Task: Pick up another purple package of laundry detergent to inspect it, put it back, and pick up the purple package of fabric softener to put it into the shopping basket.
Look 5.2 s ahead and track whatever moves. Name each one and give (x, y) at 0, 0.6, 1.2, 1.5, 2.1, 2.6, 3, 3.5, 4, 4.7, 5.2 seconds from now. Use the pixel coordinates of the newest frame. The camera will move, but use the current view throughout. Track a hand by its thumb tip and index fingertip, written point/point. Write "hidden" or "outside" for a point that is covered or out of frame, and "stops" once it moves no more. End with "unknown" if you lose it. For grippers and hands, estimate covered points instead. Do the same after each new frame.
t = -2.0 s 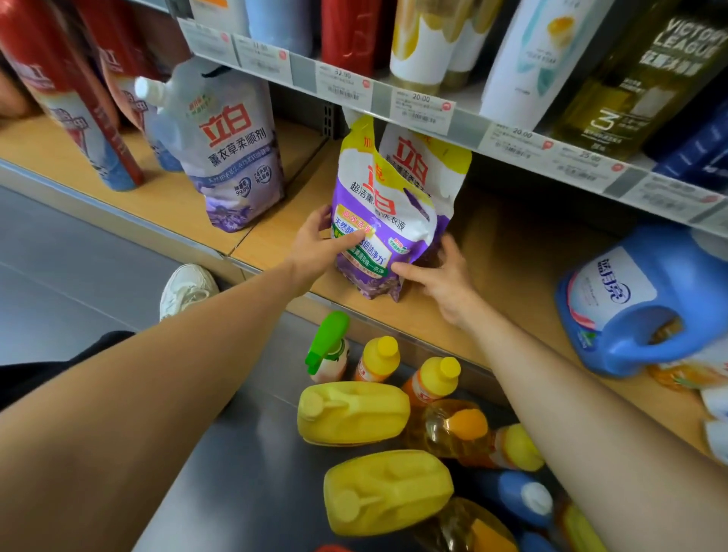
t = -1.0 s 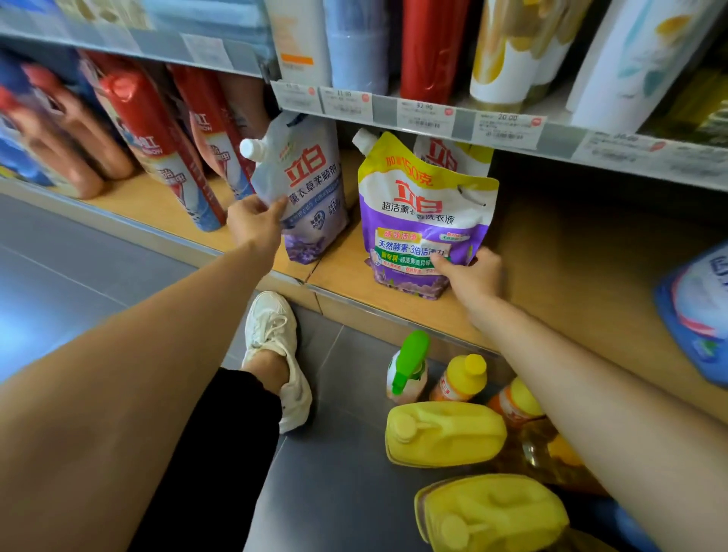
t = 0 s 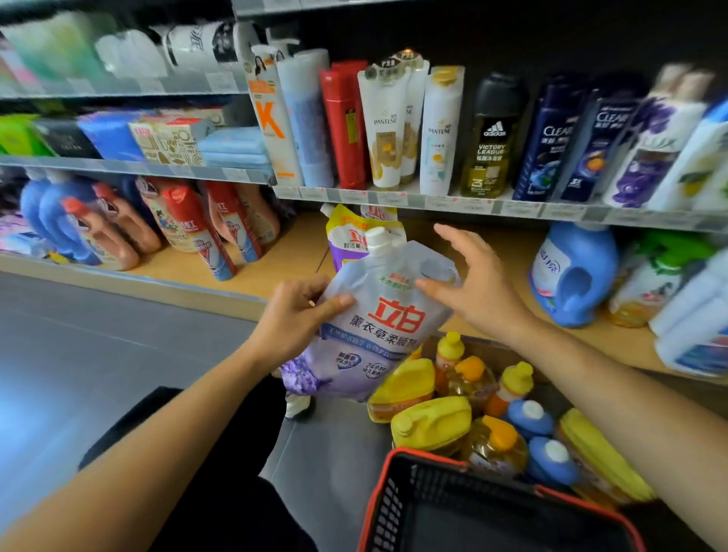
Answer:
pale purple fabric softener pouch: (373, 324) (576, 430) (633, 488) (616, 482) (608, 488) (601, 480) (596, 481) (600, 489) (612, 507) (555, 517) outside
left hand: (352, 299)/(343, 315) (503, 364)/(500, 328) (543, 384)/(552, 370) (542, 379)/(533, 405) (522, 390)/(530, 381) (503, 371)/(513, 368) (489, 386)/(523, 360) (528, 394)/(519, 388) (545, 426)/(553, 363) (484, 498)/(462, 486) outside/(420, 536)
right hand: (417, 279)/(433, 230) (562, 354)/(558, 362) (586, 393)/(588, 391) (566, 402)/(556, 394) (561, 404)/(550, 396) (558, 400)/(549, 394) (554, 407)/(545, 398) (552, 414)/(541, 402) (581, 423)/(574, 413) (626, 453)/(635, 467) outside

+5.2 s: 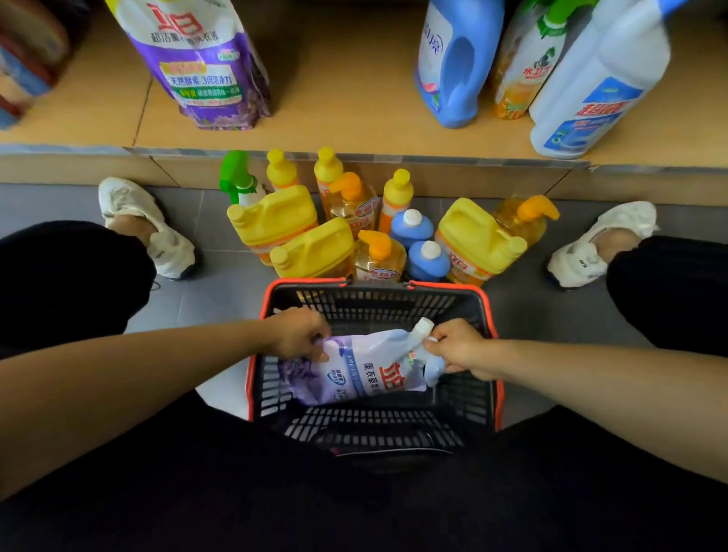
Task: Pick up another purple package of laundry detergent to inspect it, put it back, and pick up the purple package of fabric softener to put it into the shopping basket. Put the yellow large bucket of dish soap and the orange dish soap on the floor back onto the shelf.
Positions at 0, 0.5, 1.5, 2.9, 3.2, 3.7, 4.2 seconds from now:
pale purple fabric softener pouch: (364, 366) (369, 353) (367, 332) stops
large yellow dish soap jug: (274, 223) (274, 223) (274, 223) (241, 196) (192, 97) (270, 35) (315, 65)
orange dish soap pump bottle: (378, 257) (378, 257) (377, 248) (375, 52) (372, 27) (384, 59) (388, 61)
left hand: (323, 357)/(308, 346) (325, 341)/(347, 318) (375, 228)/(370, 213) (240, 157)/(238, 155) (162, 26)/(170, 27) outside (315, 15)/outside
right hand: (425, 344)/(434, 352) (418, 352)/(420, 338) (423, 258)/(439, 250) outside outside (387, 10)/outside (382, 65)/outside

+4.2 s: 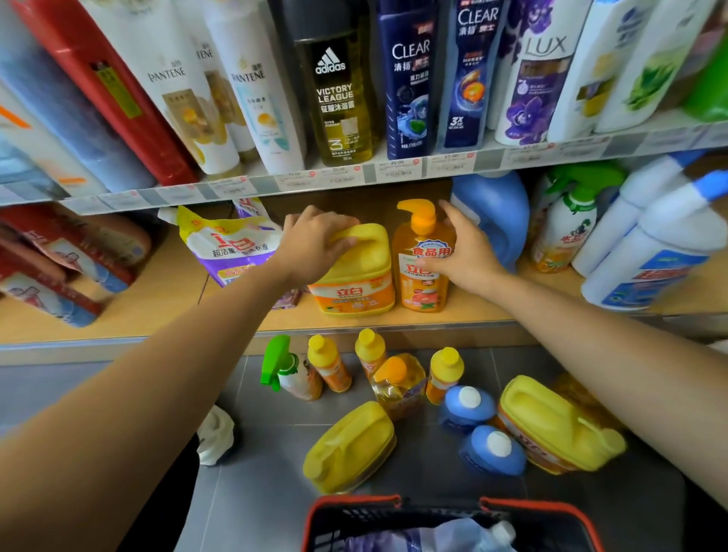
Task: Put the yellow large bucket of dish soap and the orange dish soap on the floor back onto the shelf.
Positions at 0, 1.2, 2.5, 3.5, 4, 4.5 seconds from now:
large yellow dish soap jug: (354, 271) (376, 266) stops
orange dish soap pump bottle: (423, 259) (457, 254) (451, 262) stops
slim orange bottle with yellow cap: (329, 363) (329, 363) (286, 270) (306, 261) (306, 202) (306, 202)
slim orange bottle with yellow cap: (442, 374) (442, 374) (422, 294) (400, 287) (348, 272) (292, 273)
left hand: (352, 236)/(355, 218) (341, 337)/(335, 309) (269, 242)/(268, 221) (308, 266)/(282, 237) (316, 332)/(307, 309) (317, 301)/(292, 281)
right hand: (417, 261)/(440, 200) (455, 273)/(478, 261) (424, 251)/(432, 253) (397, 255)/(386, 232) (357, 235)/(337, 221) (284, 253)/(266, 234)

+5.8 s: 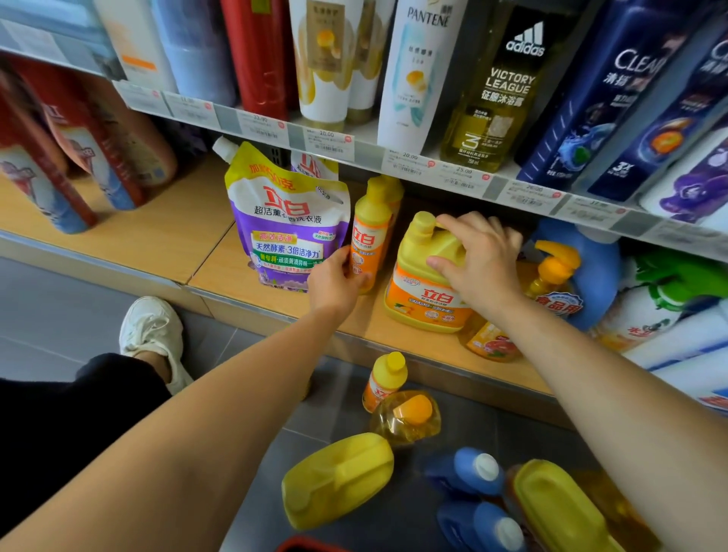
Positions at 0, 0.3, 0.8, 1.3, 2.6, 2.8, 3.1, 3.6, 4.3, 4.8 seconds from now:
purple and yellow laundry detergent pouch: (287, 222) (287, 222) (287, 222) (240, 213) (233, 211) stops
purple and yellow laundry detergent pouch: (315, 167) (315, 167) (315, 167) (321, 199) (292, 181) stops
large yellow dish soap jug: (432, 279) (432, 277) (455, 270) (455, 270) (455, 270) (455, 270) (455, 270) (455, 270) (446, 263) (404, 235)
slim orange bottle with yellow cap: (390, 193) (390, 193) (390, 193) (390, 193) (390, 193) (390, 185) (350, 181) (333, 181) (344, 175) (344, 175)
slim orange bottle with yellow cap: (370, 237) (369, 233) (368, 232) (368, 232) (375, 228) (372, 226) (355, 226) (336, 229) (331, 226) (336, 219)
left hand: (371, 271)/(350, 248) (375, 276)/(350, 248) (261, 239)/(225, 231) (225, 223)/(221, 221) (345, 233)/(343, 212) (353, 222)/(361, 206) (336, 218)/(349, 204) (320, 232)/(327, 215) (336, 264)/(317, 236) (311, 319)/(289, 309)
right hand: (428, 257)/(437, 218) (428, 256)/(439, 215) (332, 294)/(349, 261) (300, 270)/(340, 237) (343, 266)/(394, 239) (342, 263)/(383, 231) (327, 261)/(355, 233) (320, 268)/(342, 236) (444, 297)/(445, 244) (432, 265)/(403, 221)

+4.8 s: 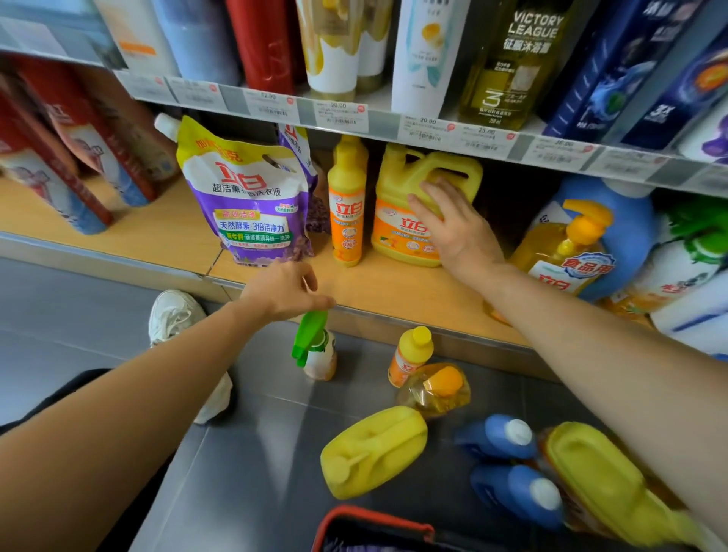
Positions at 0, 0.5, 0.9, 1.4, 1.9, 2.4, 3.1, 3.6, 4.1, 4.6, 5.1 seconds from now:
orange dish soap pump bottle: (554, 262) (554, 262) (554, 262) (554, 262) (554, 262) (554, 262) (554, 262) (555, 271) (552, 272) (518, 271) (492, 238)
orange dish soap pump bottle: (435, 389) (435, 389) (435, 389) (438, 389) (434, 390) (438, 389) (503, 290) (469, 250) (491, 236) (492, 184) (492, 184)
slim orange bottle with yellow cap: (409, 356) (409, 356) (394, 328) (345, 269) (328, 230) (345, 238) (360, 241) stops
left hand: (333, 300)/(310, 291) (327, 337)/(315, 311) (389, 342)/(382, 294) (359, 269)/(342, 248) (342, 234)/(316, 210) (360, 241)/(327, 227) (491, 327)/(475, 276) (467, 273)/(438, 240) (483, 257)/(452, 243) (496, 304)/(460, 243) (457, 261)/(447, 248)
right hand: (451, 236)/(419, 193) (417, 353)/(403, 331) (402, 300)/(403, 290) (439, 391)/(425, 359) (435, 378)/(427, 364) (438, 374)/(437, 357) (539, 220)/(533, 217) (579, 263)/(608, 231) (568, 279)/(587, 238) (530, 300)/(545, 261) (500, 258)/(508, 242)

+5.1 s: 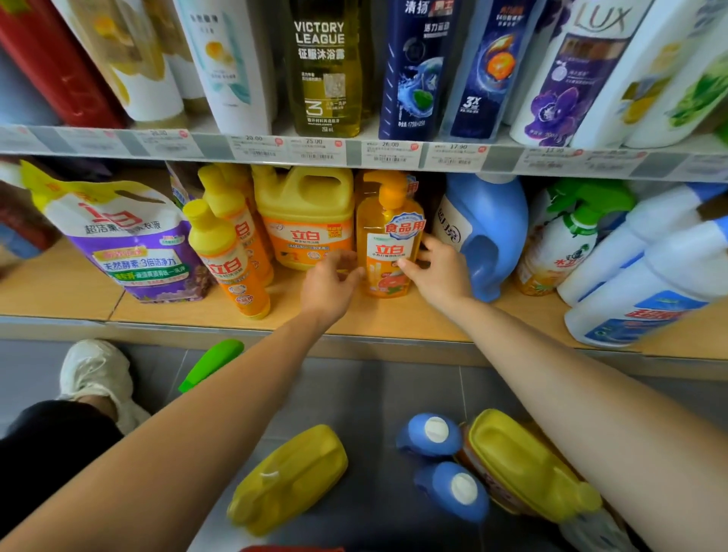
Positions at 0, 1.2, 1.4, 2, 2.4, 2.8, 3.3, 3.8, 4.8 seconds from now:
large yellow dish soap jug: (289, 479) (300, 496) (295, 503) (287, 318) (300, 270) (311, 263) (320, 255) (287, 231) (287, 231)
large yellow dish soap jug: (529, 468) (534, 496) (546, 499) (541, 349) (483, 317) (497, 301) (514, 298) (439, 284) (337, 280)
left hand: (361, 267)/(352, 255) (313, 473)/(299, 476) (309, 470)/(291, 487) (310, 254)/(302, 250) (321, 220)/(312, 210) (322, 270)/(322, 189) (299, 259)/(323, 186) (460, 315)/(427, 243) (336, 226)/(346, 199)
right hand: (397, 258)/(406, 241) (498, 454)/(516, 441) (515, 451)/(546, 453) (517, 277)/(567, 286) (454, 263)/(500, 263) (470, 244)/(516, 245) (486, 226)/(514, 250) (450, 203)/(441, 209) (357, 268)/(372, 227)

